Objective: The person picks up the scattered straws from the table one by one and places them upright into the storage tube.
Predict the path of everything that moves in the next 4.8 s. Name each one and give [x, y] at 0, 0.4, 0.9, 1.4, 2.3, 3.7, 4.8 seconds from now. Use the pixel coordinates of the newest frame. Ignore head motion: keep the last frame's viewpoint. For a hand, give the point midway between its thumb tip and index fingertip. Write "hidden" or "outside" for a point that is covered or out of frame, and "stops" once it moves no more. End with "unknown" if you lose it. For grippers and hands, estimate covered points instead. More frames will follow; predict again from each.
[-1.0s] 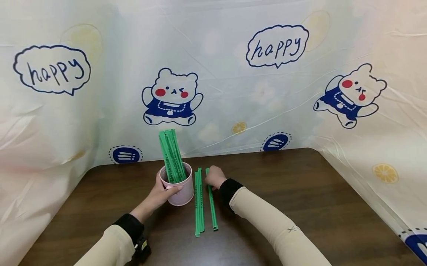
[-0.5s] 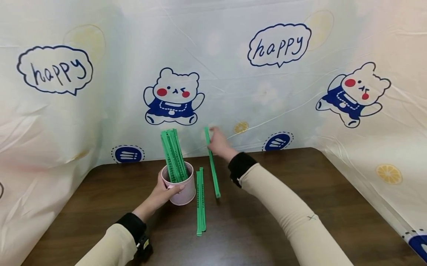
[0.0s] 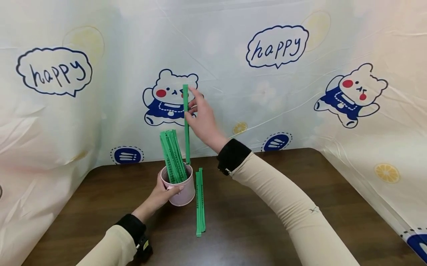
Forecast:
green wrapped straw: [187, 124] [181, 146] [179, 152] [181, 162] hidden hidden hidden
green wrapped straw: [203, 199] [203, 199] [203, 199] [203, 199] [203, 199] [205, 151] [181, 163]
right hand: [181, 99] [172, 122] [170, 134] [172, 146] [198, 183] [196, 134] [172, 151]

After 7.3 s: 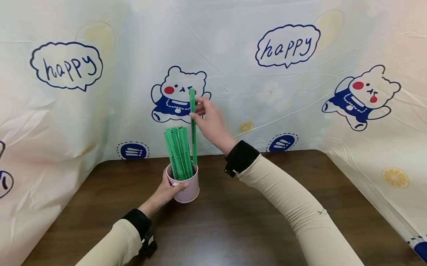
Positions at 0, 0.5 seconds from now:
green wrapped straw: [193, 127] [186, 159]
right hand: [186, 107] [175, 140]

